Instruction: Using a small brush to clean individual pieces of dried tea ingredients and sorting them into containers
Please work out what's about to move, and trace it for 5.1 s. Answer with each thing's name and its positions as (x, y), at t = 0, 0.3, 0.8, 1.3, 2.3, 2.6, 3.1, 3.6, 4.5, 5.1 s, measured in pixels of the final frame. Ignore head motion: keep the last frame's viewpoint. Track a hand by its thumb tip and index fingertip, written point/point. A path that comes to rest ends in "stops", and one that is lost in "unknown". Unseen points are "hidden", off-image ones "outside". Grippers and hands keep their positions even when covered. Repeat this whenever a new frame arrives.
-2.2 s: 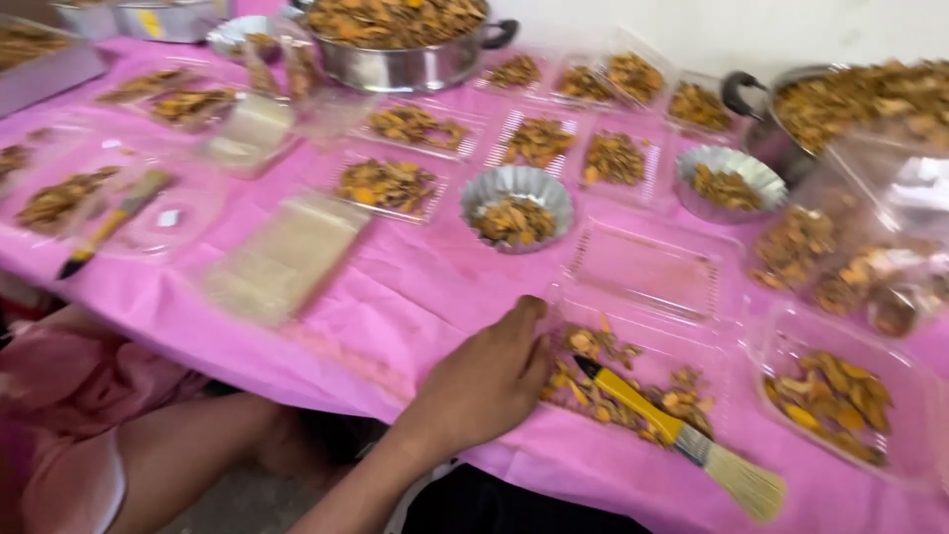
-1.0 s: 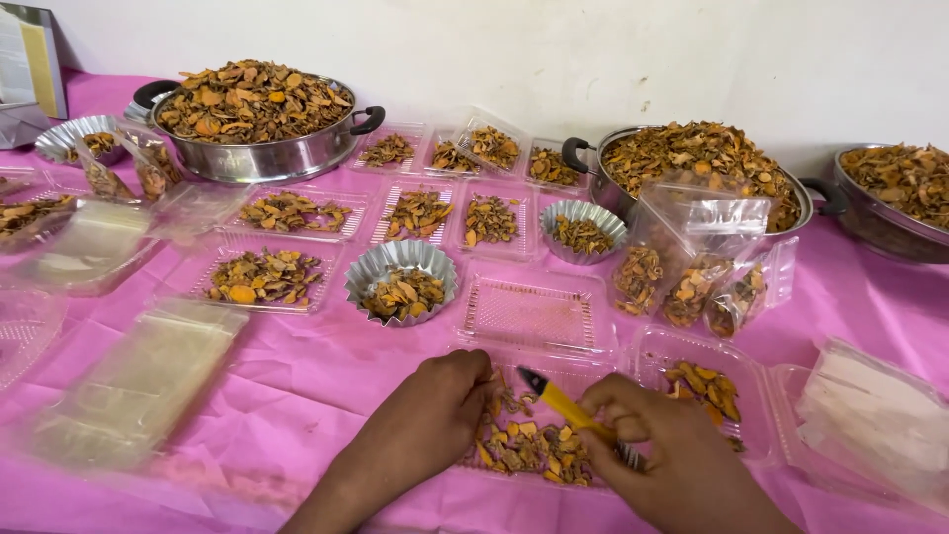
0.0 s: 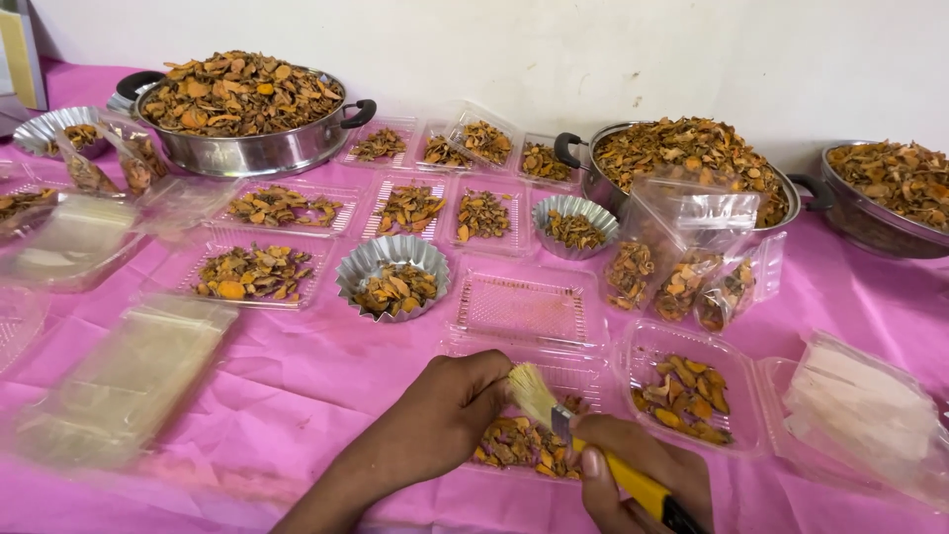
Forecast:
yellow-handled paintbrush: (601, 457) (574, 406) (576, 420) (621, 472) (745, 361) (701, 419) (620, 489) (627, 437) (651, 519) (651, 422)
dried orange-brown root slice: (506, 386) (516, 393) (537, 406) (530, 399) hidden hidden hidden hidden hidden hidden
dried orange-brown root slice: hidden hidden hidden hidden hidden hidden (531, 401) (563, 433) (547, 418) (569, 427)
left hand: (509, 390)/(503, 417) (534, 413)/(517, 438) (537, 415)/(528, 428) (520, 401)/(512, 419) (474, 449)/(507, 465) (518, 448)/(503, 462) (523, 410)/(534, 426) (549, 447)/(556, 454) (542, 425)/(547, 444) (546, 432)/(544, 428)
right hand: (604, 444)/(582, 430) (562, 425)/(540, 406) (545, 422)/(539, 406) (619, 486)/(603, 442) (706, 362)/(696, 354) (670, 413)/(648, 396) (614, 493)/(604, 461) (579, 446)/(575, 411) (654, 530)/(619, 484) (610, 427)/(605, 416)

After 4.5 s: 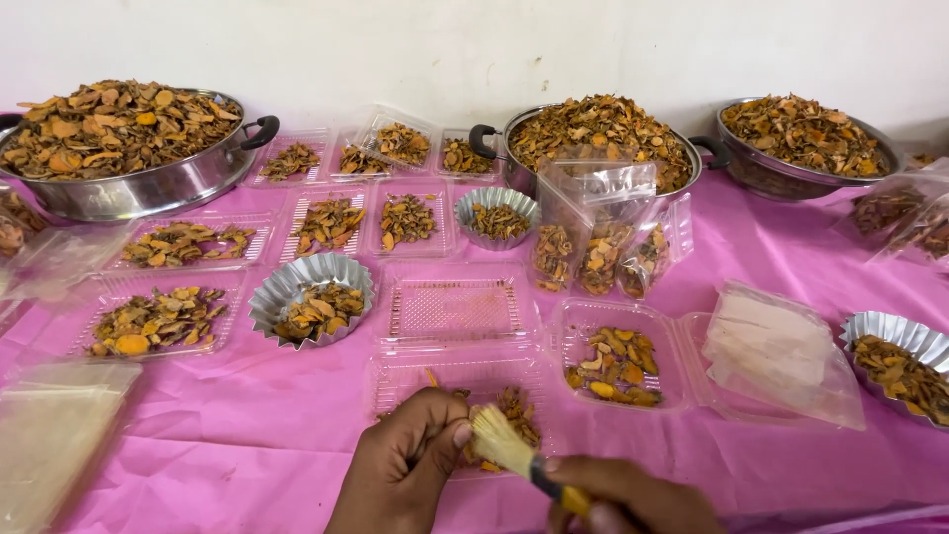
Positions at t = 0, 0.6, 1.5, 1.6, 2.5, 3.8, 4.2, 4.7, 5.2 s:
yellow-handled paintbrush: (571, 497) (550, 405) (528, 405) (522, 405) (543, 464) (577, 465) (542, 413) (659, 340) (579, 387)
dried orange-brown root slice: (473, 414) (493, 420) (473, 417) (474, 421) (452, 401) (457, 400) (484, 407) hidden hidden
left hand: (468, 423)/(476, 440) (477, 427)/(476, 424) (465, 434)/(445, 449) (470, 436)/(452, 452) (446, 416)/(449, 430) (448, 420)/(446, 437) (477, 425)/(483, 434) (514, 423)/(505, 435) (496, 414)/(487, 425)
right hand: (582, 504)/(545, 466) (523, 414)/(518, 404) (497, 423)/(486, 401) (486, 427)/(479, 414) (544, 434)/(563, 508) (576, 466)/(540, 437) (505, 421)/(495, 404) (610, 353)/(616, 350) (554, 390)/(547, 391)

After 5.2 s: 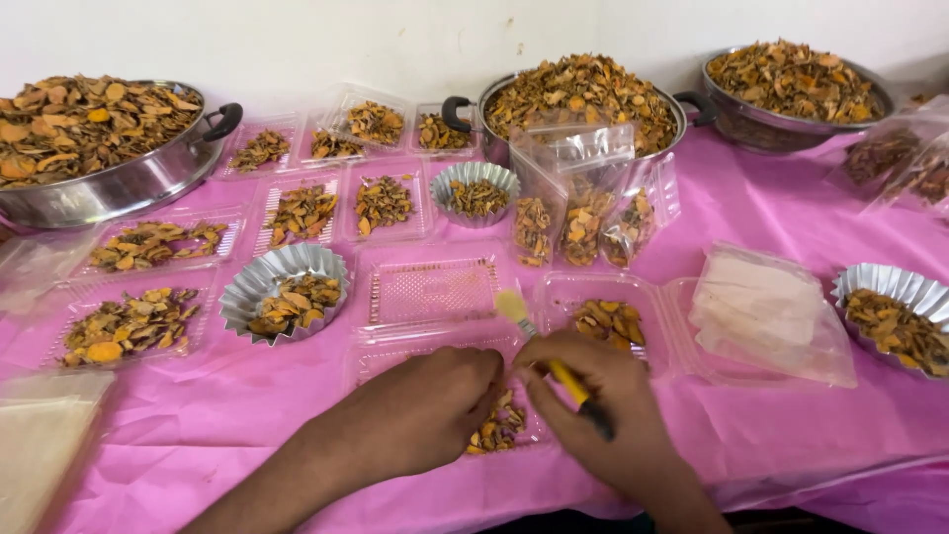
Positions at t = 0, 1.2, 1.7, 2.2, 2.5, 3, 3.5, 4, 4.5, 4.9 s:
yellow-handled paintbrush: (555, 366) (534, 394) (540, 429) (540, 401) (520, 381) (516, 368) (542, 429) (526, 374) (580, 342) (516, 379)
left hand: (476, 399)/(468, 411) (461, 355)/(451, 373) (462, 351)/(436, 384) (460, 355)/(431, 389) (467, 369)/(441, 398) (464, 368)/(461, 381) (448, 363)/(440, 370) (469, 381)/(468, 391) (466, 436)/(465, 450) (463, 383)/(465, 396)
right hand: (529, 371)/(522, 373) (509, 392)/(498, 359) (539, 424)/(517, 388) (524, 393)/(494, 369) (475, 387)/(475, 359) (483, 366)/(475, 355) (548, 424)/(514, 389) (483, 370)/(481, 354) (549, 341)/(535, 331) (474, 390)/(468, 385)

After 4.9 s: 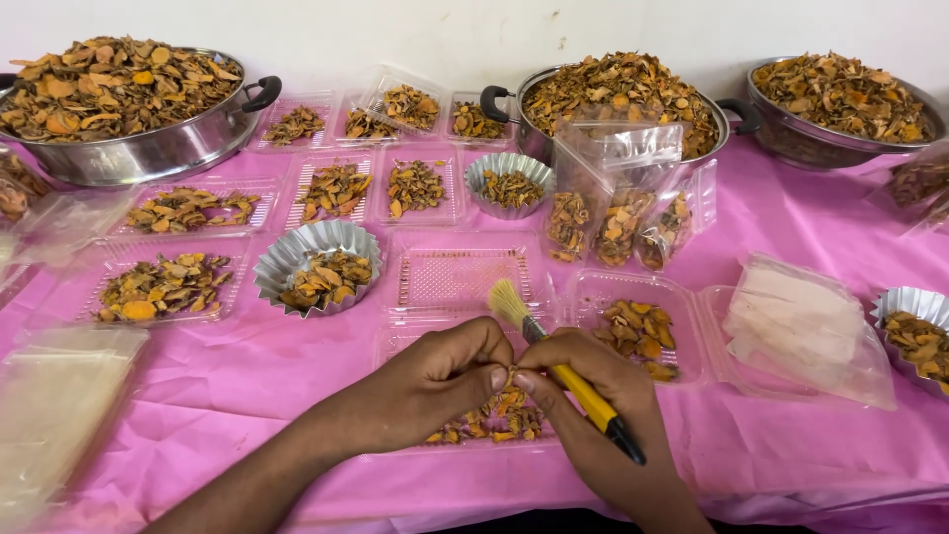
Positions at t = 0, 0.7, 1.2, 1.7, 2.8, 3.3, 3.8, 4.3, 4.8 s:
yellow-handled paintbrush: (564, 372) (613, 404) (581, 441) (562, 388) (588, 436) (572, 387) (659, 350) (570, 391) (582, 386)
dried orange-brown root slice: (512, 374) (499, 341) (494, 334) (513, 360) (501, 345) (521, 367) hidden hidden hidden
left hand: (508, 371)/(506, 385) (487, 358)/(481, 363) (486, 345)/(480, 354) (508, 365)/(506, 377) (500, 345)/(486, 369) (519, 377)/(510, 393) (480, 393)/(465, 405) (512, 386)/(505, 401) (470, 420)/(478, 430)
right hand: (520, 379)/(513, 374) (605, 395)/(598, 355) (559, 413)/(537, 398) (524, 375)/(524, 362) (584, 430)/(577, 399) (528, 385)/(527, 358) (631, 338)/(612, 314) (527, 404)/(519, 371) (550, 388)/(537, 365)

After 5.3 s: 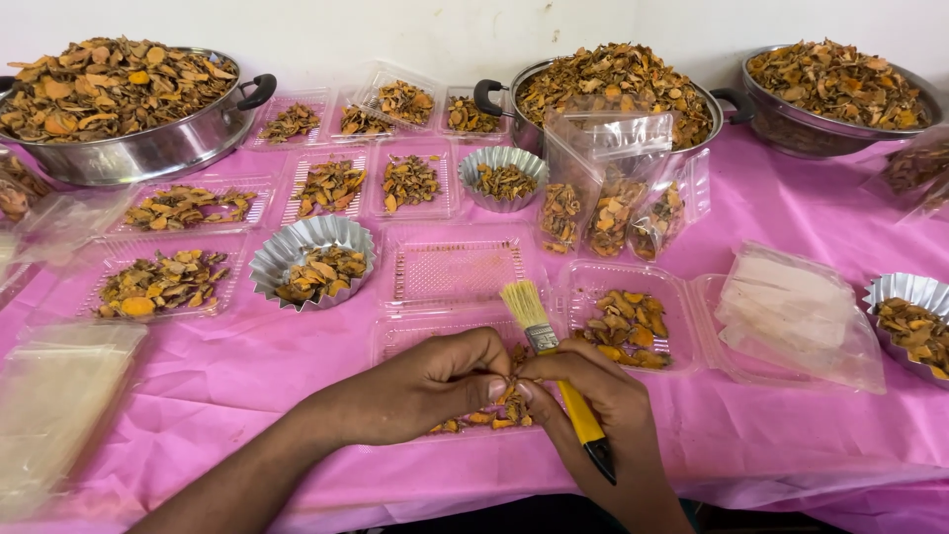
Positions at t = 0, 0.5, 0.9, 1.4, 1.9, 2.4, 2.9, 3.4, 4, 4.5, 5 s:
yellow-handled paintbrush: (560, 381) (568, 376) (577, 417) (565, 420) (588, 382) (590, 393) (563, 398) (598, 419) (583, 434) (596, 384) (631, 364)
dried orange-brown root slice: (510, 386) (500, 377) (487, 329) (481, 325) (492, 341) (504, 358) (517, 376) (499, 347) (519, 360) (537, 371) hidden
left hand: (505, 384)/(493, 394) (499, 388)/(490, 398) (477, 337)/(478, 347) (476, 339)/(479, 348) (495, 357)/(484, 370) (505, 357)/(498, 377) (508, 368)/(500, 390) (497, 349)/(478, 368) (491, 347)/(474, 360) (529, 382)/(516, 386) (507, 401)/(477, 410)
right hand: (525, 387)/(515, 380) (541, 379)/(528, 364) (563, 406)/(548, 376) (564, 421)/(542, 383) (574, 382)/(551, 349) (545, 381)/(544, 365) (529, 390)/(521, 380) (597, 410)/(594, 371) (579, 417)/(555, 390) (553, 372)/(553, 352) (600, 354)/(601, 352)

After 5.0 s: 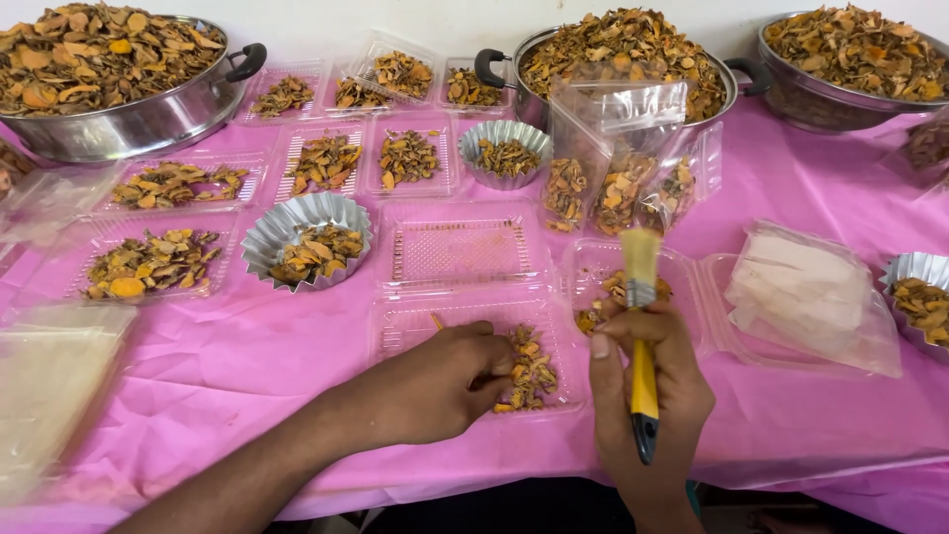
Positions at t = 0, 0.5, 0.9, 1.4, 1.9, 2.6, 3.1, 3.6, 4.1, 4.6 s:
yellow-handled paintbrush: (642, 347) (591, 363) (633, 387) (644, 398) (641, 414) (596, 377) (588, 381) (581, 402) (610, 362) (685, 325)
dried orange-brown root slice: hidden (533, 352) (511, 320) (510, 334) (511, 322) (536, 358) (524, 342) (496, 298) (551, 340) hidden
left hand: (510, 385)/(479, 394) (521, 371)/(497, 379) (506, 346)/(483, 360) (508, 350)/(493, 360) (504, 346)/(494, 359) (526, 373)/(524, 374) (515, 338)/(510, 362) (492, 304)/(495, 323) (529, 356)/(530, 356) (523, 381)/(522, 386)
right hand: (609, 336)/(610, 335) (540, 365)/(538, 339) (604, 372)/(578, 365) (664, 395)/(626, 365) (635, 399)/(604, 370) (550, 368)/(544, 358) (557, 392)/(549, 370) (575, 404)/(552, 364) (567, 358)/(564, 344) (666, 318)/(641, 294)

